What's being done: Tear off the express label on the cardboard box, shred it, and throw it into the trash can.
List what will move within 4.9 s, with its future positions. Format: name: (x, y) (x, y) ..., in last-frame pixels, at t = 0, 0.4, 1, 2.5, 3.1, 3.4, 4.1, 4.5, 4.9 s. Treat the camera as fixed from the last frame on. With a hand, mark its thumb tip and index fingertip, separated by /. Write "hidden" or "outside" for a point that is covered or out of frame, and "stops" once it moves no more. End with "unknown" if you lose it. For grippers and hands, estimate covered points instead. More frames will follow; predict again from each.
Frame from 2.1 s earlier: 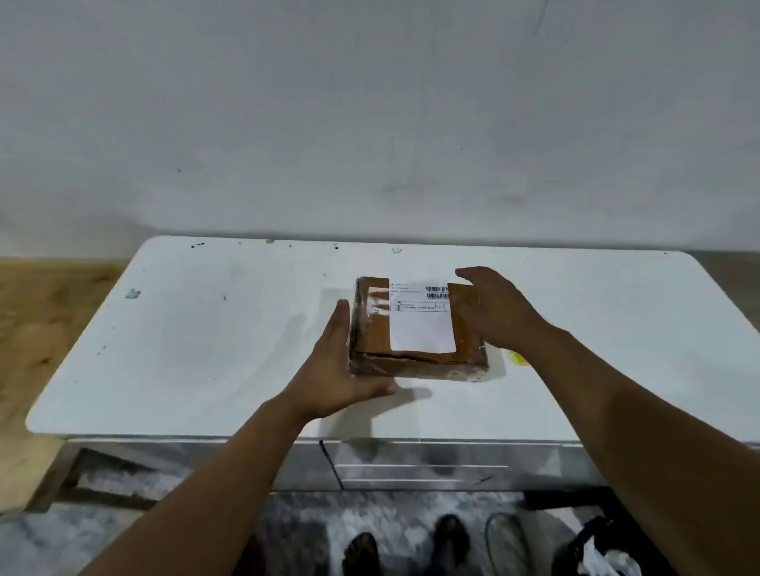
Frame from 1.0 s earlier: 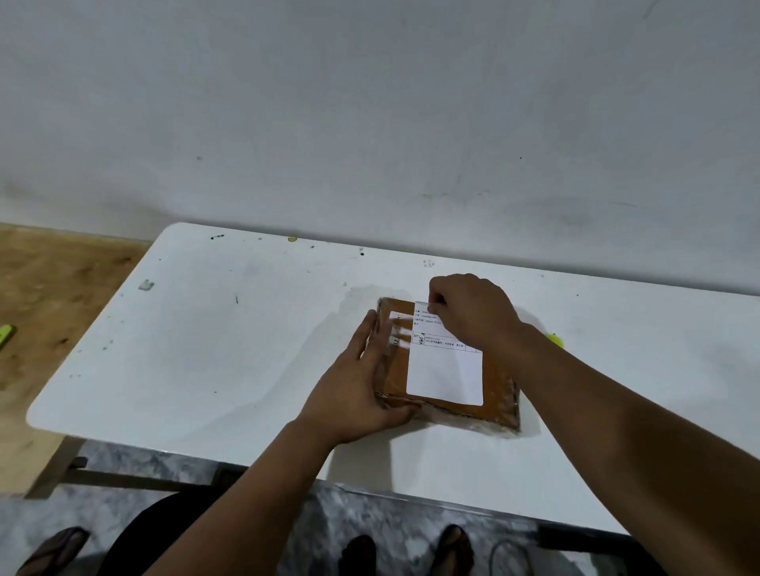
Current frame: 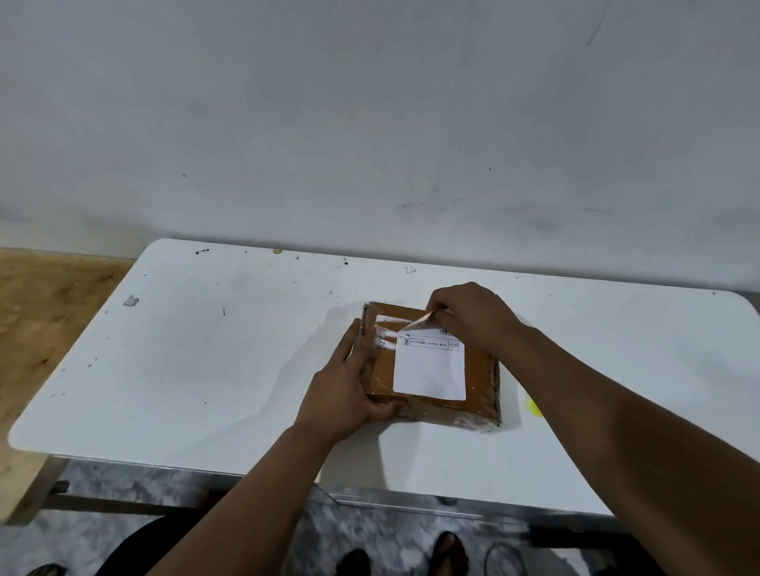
brown taped cardboard box: (430, 365) (429, 363) (426, 360) (391, 323) (391, 323) (391, 323) (391, 323) (391, 323) hidden
white paper shipping label: (430, 357) (430, 349) (430, 344) (662, 453) outside outside outside outside outside
left hand: (405, 406)/(371, 307) (407, 404)/(370, 310) (408, 399)/(372, 311) (664, 404)/(656, 413) outside outside outside outside outside
right hand: (435, 311)/(428, 314) (435, 307)/(454, 310) (455, 303)/(455, 308) (727, 495)/(723, 480) outside outside outside outside outside

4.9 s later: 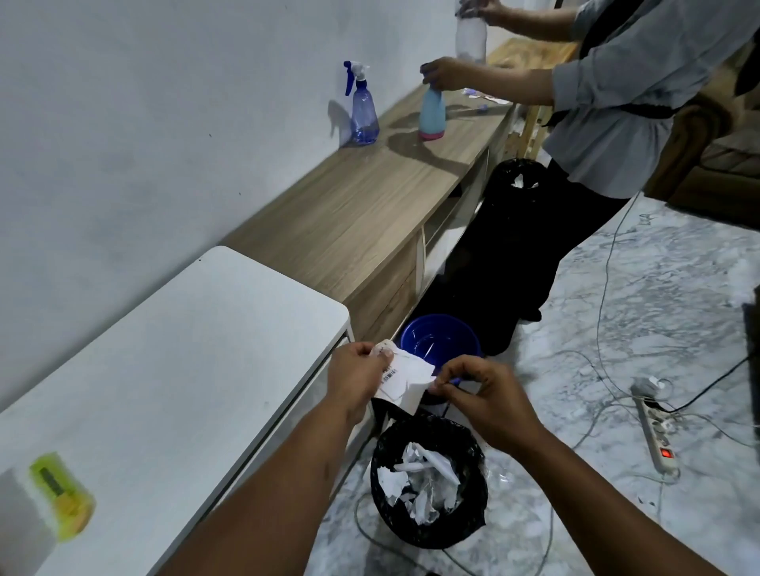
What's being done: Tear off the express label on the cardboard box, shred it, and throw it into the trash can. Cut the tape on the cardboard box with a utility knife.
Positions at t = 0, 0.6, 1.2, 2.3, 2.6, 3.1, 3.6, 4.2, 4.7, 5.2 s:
white paper shipping label: (403, 378) (412, 374) (411, 396) (449, 384) (419, 394) (415, 387) (424, 426) (430, 454) (419, 457) hidden
left hand: (386, 351)/(386, 351) (421, 366)/(409, 348) (414, 369)/(405, 372) (358, 360)/(364, 365) (416, 357)/(433, 365) (414, 384)/(407, 362) (423, 425)/(425, 409) (419, 467)/(422, 457) (402, 459)/(401, 446) (300, 492)/(300, 472)
right hand: (433, 391)/(437, 387) (433, 366)/(450, 344) (418, 373)/(414, 369) (466, 350)/(464, 353) (431, 361)/(431, 364) (420, 389)/(437, 350) (426, 434)/(430, 431) (448, 466)/(443, 456) (442, 474)/(434, 456) (335, 463)/(324, 455)

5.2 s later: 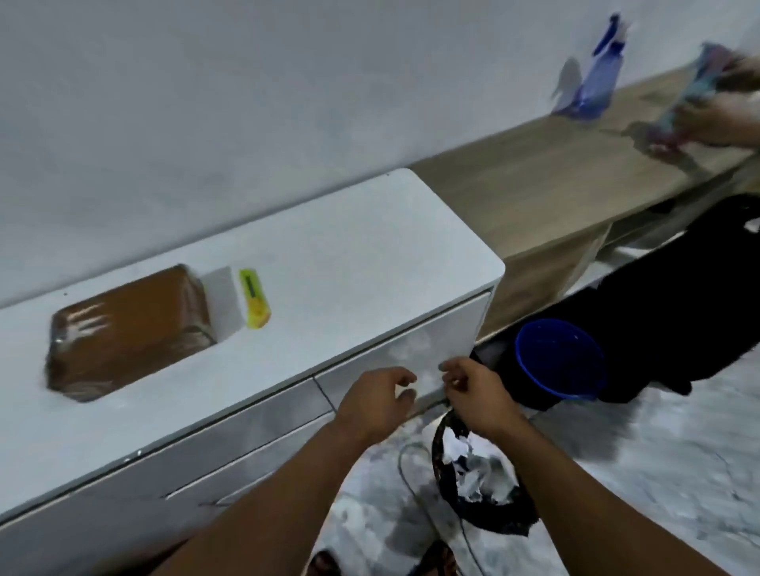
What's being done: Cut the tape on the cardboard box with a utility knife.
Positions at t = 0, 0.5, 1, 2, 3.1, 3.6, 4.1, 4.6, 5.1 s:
brown taped cardboard box: (128, 331) (128, 331) (130, 330) (155, 329) (137, 327) (143, 327) (145, 327) stops
yellow utility knife: (253, 298) (253, 298) (253, 298) (230, 284) (195, 274) (192, 283) (177, 292) (184, 306) (173, 297)
left hand: (412, 388)/(414, 375) (202, 390)/(209, 372) (73, 378)/(49, 347) (119, 365)/(74, 319) (99, 357)/(31, 307) (108, 362)/(64, 311) (107, 358)/(59, 310) (111, 358)/(68, 315) (114, 356)/(68, 318)
right hand: (448, 384)/(440, 373) (269, 370)/(258, 366) (210, 335)/(197, 329) (224, 298)/(230, 288) (195, 283)/(193, 282) (189, 288)/(190, 282) (188, 299)/(183, 309) (197, 318)/(191, 318) (190, 306)/(181, 312)

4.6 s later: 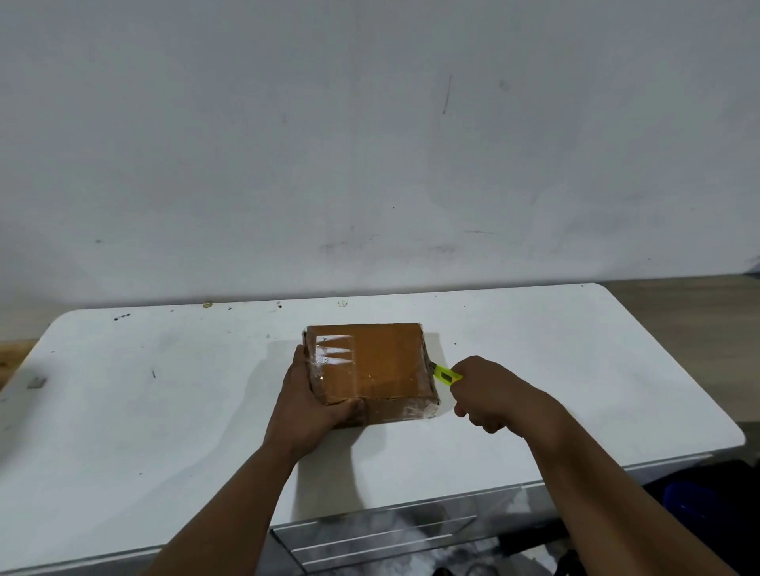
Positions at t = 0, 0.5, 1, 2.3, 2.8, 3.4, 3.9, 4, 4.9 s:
yellow utility knife: (448, 375) (450, 366) (449, 368) (445, 373) (444, 374) (445, 361) (436, 349) (434, 346) (446, 378)
right hand: (469, 395)/(455, 391) (473, 382)/(461, 385) (471, 387)/(459, 390) (470, 395)/(462, 394) (465, 392)/(459, 396) (475, 382)/(465, 385) (445, 364)/(441, 368) (444, 362)/(439, 363) (478, 403)/(467, 399)

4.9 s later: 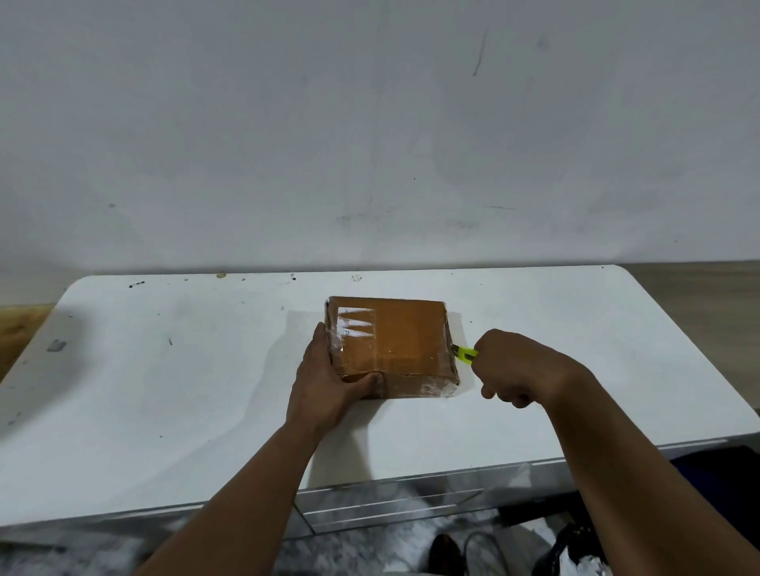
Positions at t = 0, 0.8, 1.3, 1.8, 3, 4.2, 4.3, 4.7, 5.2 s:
brown taped cardboard box: (391, 347) (389, 346) (386, 345) (390, 346) (407, 349) (405, 347) (406, 347) (408, 348) (400, 339)
yellow utility knife: (467, 355) (466, 364) (470, 350) (453, 337) (381, 364) (417, 400) (421, 383) (442, 354) (432, 337)
left hand: (386, 377)/(347, 325) (385, 373)/(342, 324) (388, 376)/(339, 326) (386, 379)/(352, 338) (345, 340)/(345, 348) (339, 338)/(342, 342) (339, 336)/(345, 342) (349, 333)/(334, 312) (389, 386)/(380, 356)
right hand: (498, 381)/(486, 377) (494, 389)/(483, 384) (502, 363)/(490, 371) (462, 352)/(456, 353) (393, 367)/(384, 370) (435, 400)/(433, 412) (441, 386)/(436, 399) (447, 365)/(435, 340) (439, 349)/(430, 321)

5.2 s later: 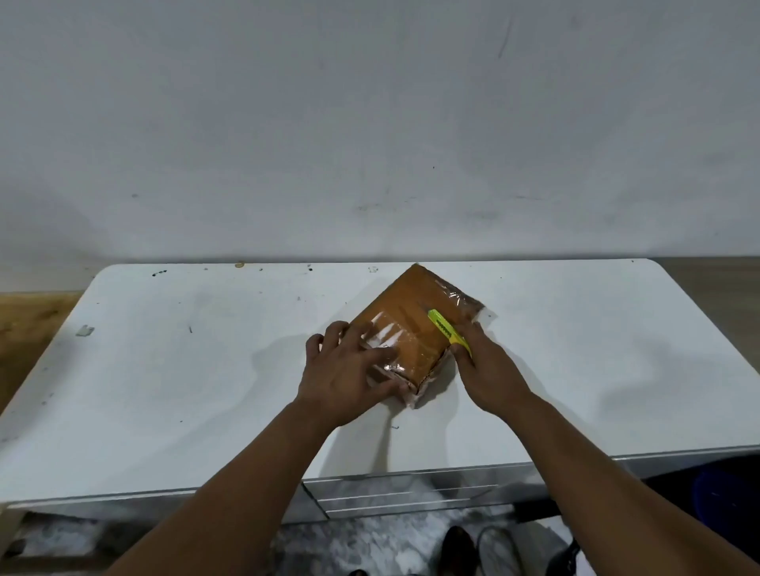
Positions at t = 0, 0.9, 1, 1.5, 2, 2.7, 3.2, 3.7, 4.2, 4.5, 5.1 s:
brown taped cardboard box: (414, 333) (402, 315) (401, 316) (402, 317) (401, 318) (401, 319) (403, 339) (388, 329) (368, 328) (369, 329) (375, 325)
yellow utility knife: (448, 331) (448, 403) (446, 403) (440, 406) (436, 408) (436, 419) (490, 339) (472, 338) (459, 376) (464, 400) (469, 398)
left hand: (402, 379)/(394, 349) (407, 362)/(393, 339) (408, 362)/(393, 339) (405, 363)/(392, 340) (405, 362)/(393, 340) (418, 373)/(393, 344) (400, 398)/(380, 352) (362, 367)/(358, 325) (398, 378)/(423, 348) (381, 368)/(430, 345) (365, 363)/(427, 348)
right hand: (455, 343)/(446, 314) (456, 421)/(449, 400) (452, 423)/(446, 402) (445, 428)/(441, 411) (441, 431)/(440, 425) (447, 446)/(445, 441) (489, 357)/(485, 362) (471, 355)/(459, 356) (457, 398)/(448, 398) (467, 423)/(460, 420) (477, 411)/(466, 409)

